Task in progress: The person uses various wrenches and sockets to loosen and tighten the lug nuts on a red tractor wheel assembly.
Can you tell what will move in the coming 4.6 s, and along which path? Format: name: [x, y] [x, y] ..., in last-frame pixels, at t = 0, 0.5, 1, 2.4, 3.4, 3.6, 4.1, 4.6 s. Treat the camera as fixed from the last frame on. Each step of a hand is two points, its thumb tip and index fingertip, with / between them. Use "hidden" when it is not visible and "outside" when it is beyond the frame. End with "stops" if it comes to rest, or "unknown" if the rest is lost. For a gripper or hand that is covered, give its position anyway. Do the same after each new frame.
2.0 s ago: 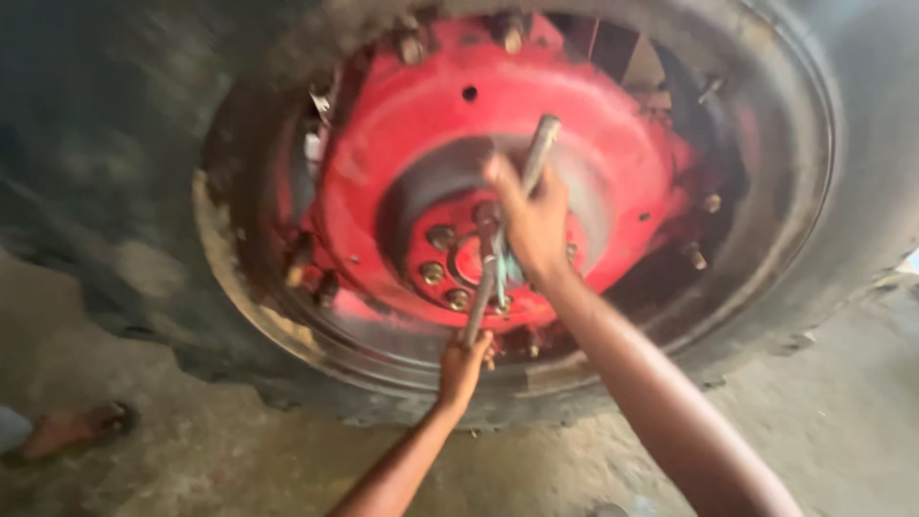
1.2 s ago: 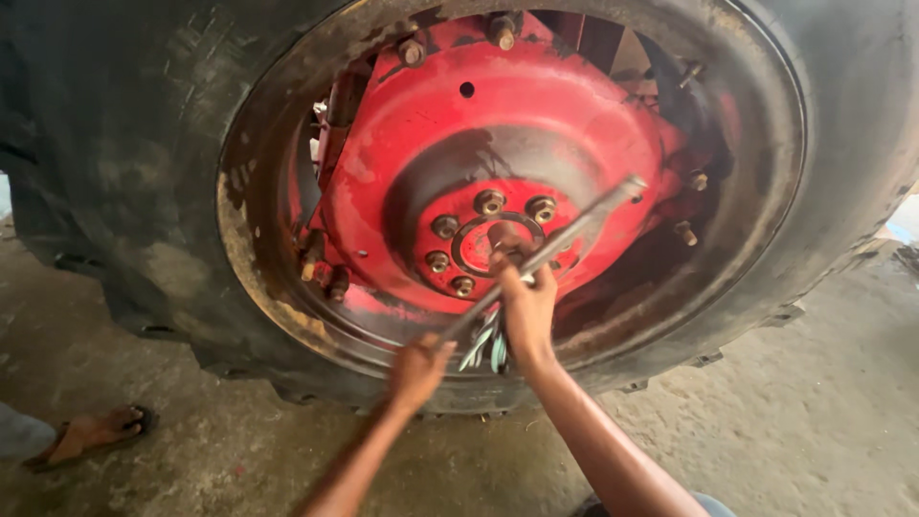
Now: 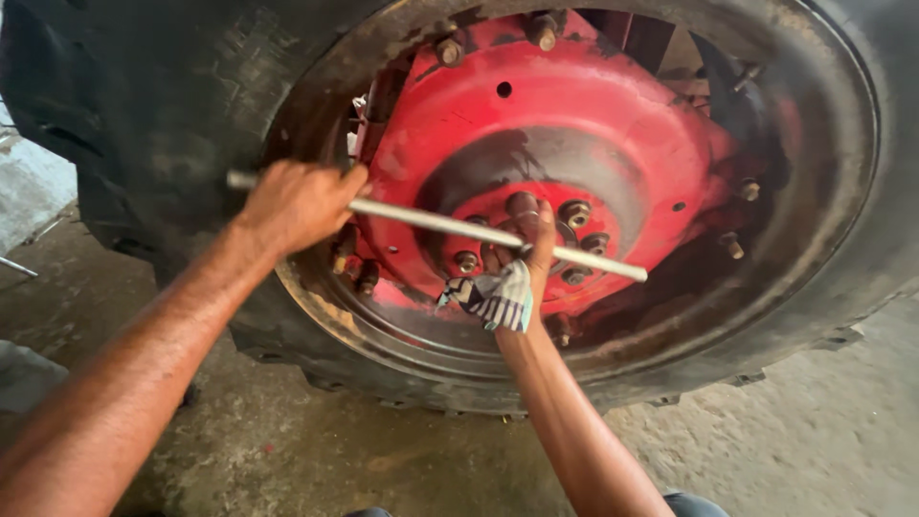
steel sliding T-handle socket wrench: [442, 224] [497, 239] [519, 237] [547, 243] [537, 199] [518, 228] [509, 228] [538, 242]
striped green and grey cloth: [492, 297] [578, 311] [641, 276] [718, 298] [449, 204] [444, 210] [651, 353] [656, 292]
left hand: [361, 199]/[350, 186] [441, 235]/[434, 229] [436, 225]/[422, 228] [427, 248]/[413, 247] [641, 269]/[646, 274] [665, 260]/[682, 271] [657, 251]/[664, 274] [447, 247]/[425, 248]
right hand: [548, 213]/[534, 211] [633, 228]/[588, 220] [706, 220]/[686, 214] [778, 231]/[757, 252] [370, 114]/[376, 101] [412, 132]/[411, 116] [713, 291]/[680, 288] [695, 207]/[690, 204]

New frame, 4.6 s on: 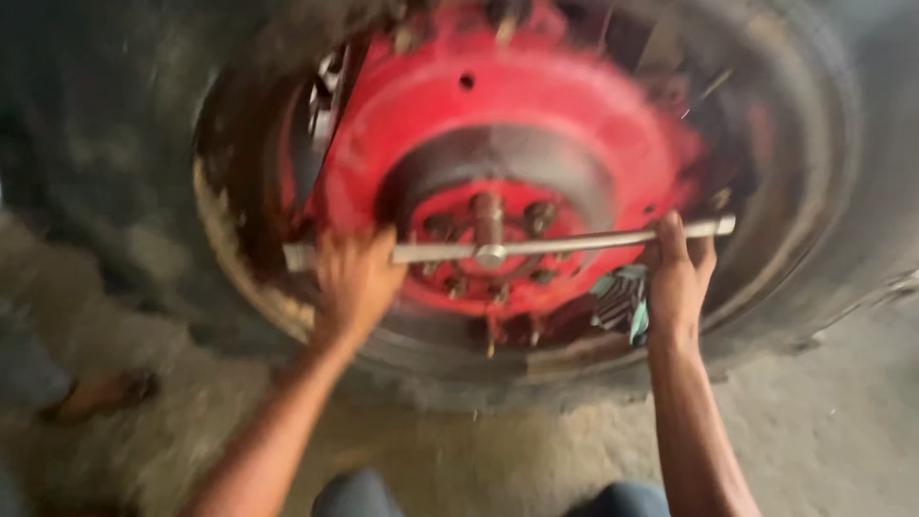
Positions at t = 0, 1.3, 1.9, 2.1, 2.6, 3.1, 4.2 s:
steel sliding T-handle socket wrench: [500, 248] [482, 224] [497, 256] [519, 233] [436, 275] [492, 319] [327, 315]
striped green and grey cloth: [622, 302] [497, 326] [516, 405] [564, 483] [434, 330] [485, 376] [481, 370]
left hand: [405, 252]/[382, 254] [479, 225]/[492, 182] [660, 207]/[710, 203] [598, 119]/[665, 99] [278, 261]/[313, 195] [439, 341]/[434, 315] [279, 317]/[283, 295]
right hand: [662, 212]/[659, 208] [525, 263]/[496, 279] [528, 293]/[514, 282] [556, 353]/[526, 365] [470, 268]/[450, 273] [508, 303]/[493, 305] [512, 307]/[495, 312]

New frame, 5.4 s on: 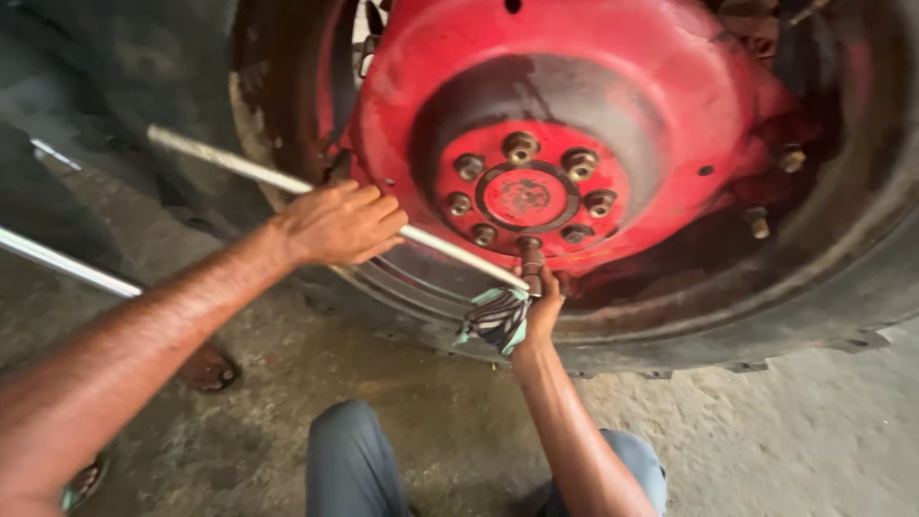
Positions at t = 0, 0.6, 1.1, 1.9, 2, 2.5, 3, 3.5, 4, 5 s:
steel sliding T-handle socket wrench: [352, 210] [354, 218] [443, 220] [365, 197] [363, 194] [363, 194] [358, 189] [374, 198] [377, 196] [389, 205]
striped green and grey cloth: [497, 319] [485, 314] [543, 313] [512, 341] [510, 337] stops
left hand: [386, 234]/[382, 225] [386, 240]/[382, 222] [466, 250]/[449, 222] [452, 246]/[453, 222] [455, 251]/[455, 225] [463, 261]/[465, 224] [461, 264]/[463, 227] [457, 262]/[458, 227] [488, 296]/[498, 264] [490, 303]/[500, 269]
right hand: [548, 270]/[528, 262] [541, 275]/[530, 257] [480, 232]/[490, 229] [548, 264]/[529, 269] [549, 262]/[528, 266] [555, 264]/[534, 265] stops

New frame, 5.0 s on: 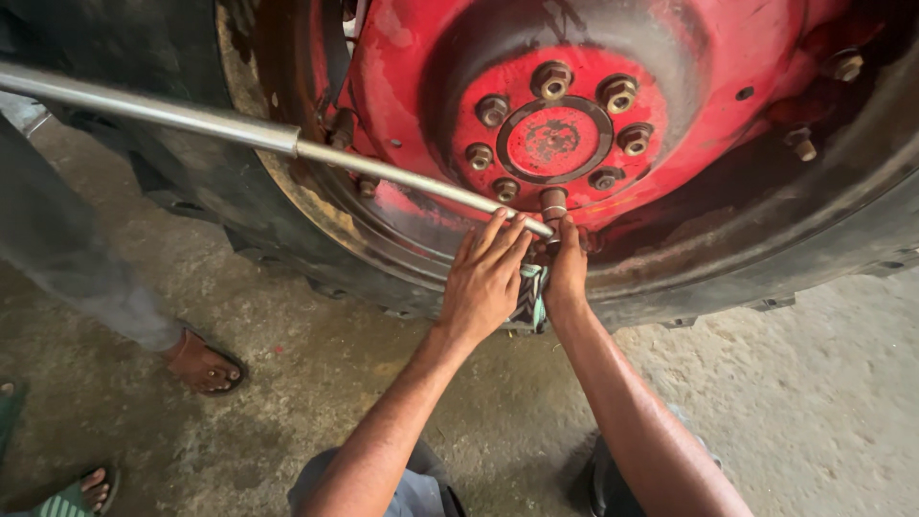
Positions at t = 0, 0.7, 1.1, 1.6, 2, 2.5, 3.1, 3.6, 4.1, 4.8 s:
steel sliding T-handle socket wrench: [395, 175] [394, 208] [399, 217] [415, 248] [435, 262] [446, 257] [506, 254] [550, 241] [549, 254] [551, 247]
striped green and grey cloth: [530, 299] [525, 302] [529, 300] [527, 304] [528, 302] [533, 300] [584, 292] [602, 268] [636, 260] [522, 307]
left hand: [516, 269]/[525, 232] [520, 271]/[530, 236] [519, 271]/[527, 236] [494, 260]/[499, 226] [492, 268]/[494, 233] [461, 259]/[449, 253] [497, 257]/[492, 245] [504, 253]/[495, 244] [492, 256]/[484, 254] [491, 253]/[481, 250]
right hand: [569, 219]/[552, 227] [563, 222]/[548, 226] [562, 217]/[548, 227] [553, 216]/[574, 223] [545, 217]/[569, 222] [554, 214]/[576, 217] [637, 220]/[626, 223] [687, 209]/[665, 223] [724, 217]/[714, 235] [593, 279]/[563, 263]

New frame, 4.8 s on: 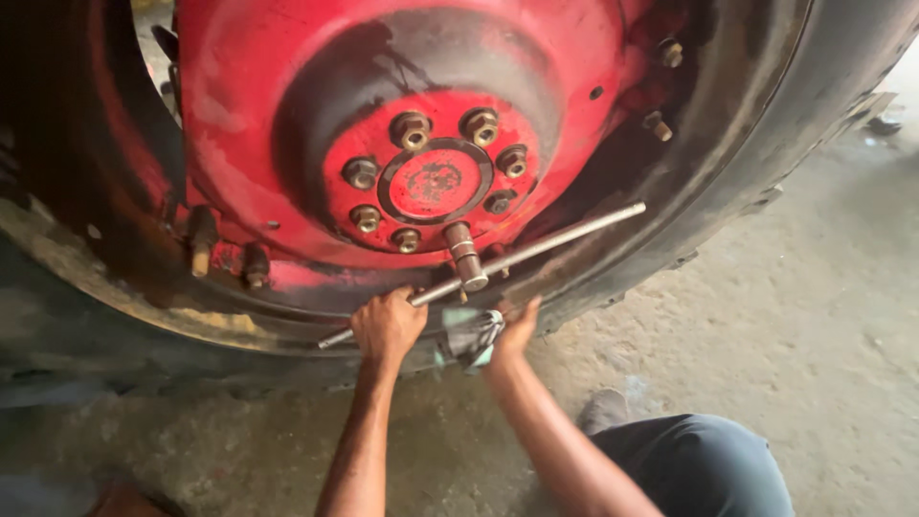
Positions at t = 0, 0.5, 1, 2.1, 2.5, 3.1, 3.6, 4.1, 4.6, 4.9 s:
steel sliding T-handle socket wrench: [478, 271] [480, 269] [481, 283] [478, 269] [423, 300] [335, 218] [385, 167] [375, 179] [387, 152] [305, 171]
striped green and grey cloth: [471, 337] [399, 390] [603, 219] [461, 292] [478, 307] [448, 296] [455, 279] [463, 296] [487, 301] [456, 332]
left hand: [422, 296]/[411, 296] [422, 296]/[416, 285] [421, 302]/[412, 299] [411, 301]/[409, 291] [365, 309]/[361, 294] [310, 201]/[295, 201] [355, 137]/[336, 142] [385, 175]/[368, 181] [420, 164]/[419, 145] [353, 233]/[338, 215]
right hand: [530, 288]/[497, 281] [412, 360]/[417, 341] [592, 211]/[590, 214] [468, 242]/[462, 248] [502, 261]/[479, 252] [479, 263]/[454, 251] [477, 254]/[454, 245] [478, 259]/[451, 252] [483, 254]/[476, 260] [432, 281]/[410, 273]

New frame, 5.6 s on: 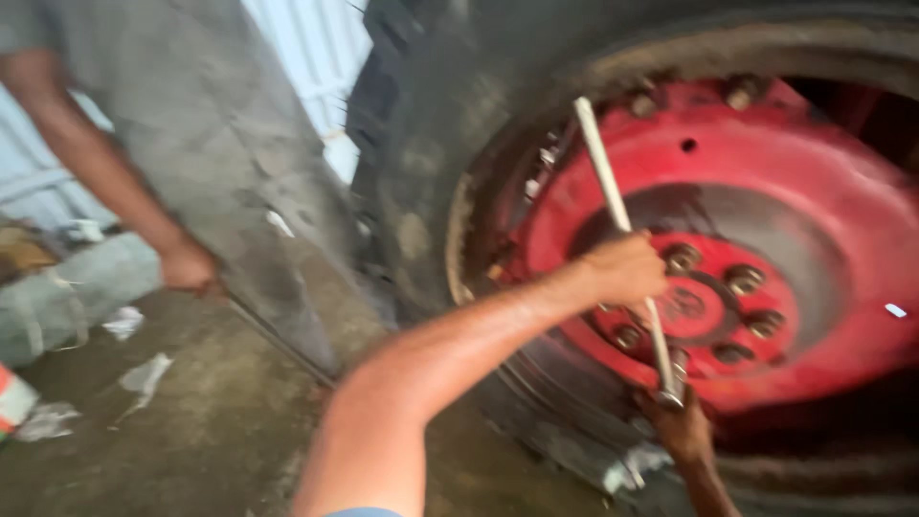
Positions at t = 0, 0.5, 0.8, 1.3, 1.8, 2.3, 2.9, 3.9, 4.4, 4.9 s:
steel sliding T-handle socket wrench: [636, 266] [641, 258] [629, 258] [621, 255] [621, 243] [622, 243] [628, 242] [622, 254] stops
left hand: [642, 327]/[632, 291] [650, 307]/[639, 292] [655, 285]/[643, 295] [651, 289]/[639, 296] [655, 289]/[637, 294] [658, 290]/[640, 296] [661, 294]/[641, 298] [656, 341]/[650, 330] [661, 342]/[659, 327] [665, 342]/[658, 335]
right hand: [637, 395]/[657, 395] [647, 388]/[670, 383] [641, 388]/[666, 382] [635, 387]/[663, 380] [634, 384]/[661, 379] [635, 384]/[661, 379] [640, 385]/[662, 380] [638, 383]/[667, 370] [637, 377]/[671, 369] [639, 375]/[670, 370]

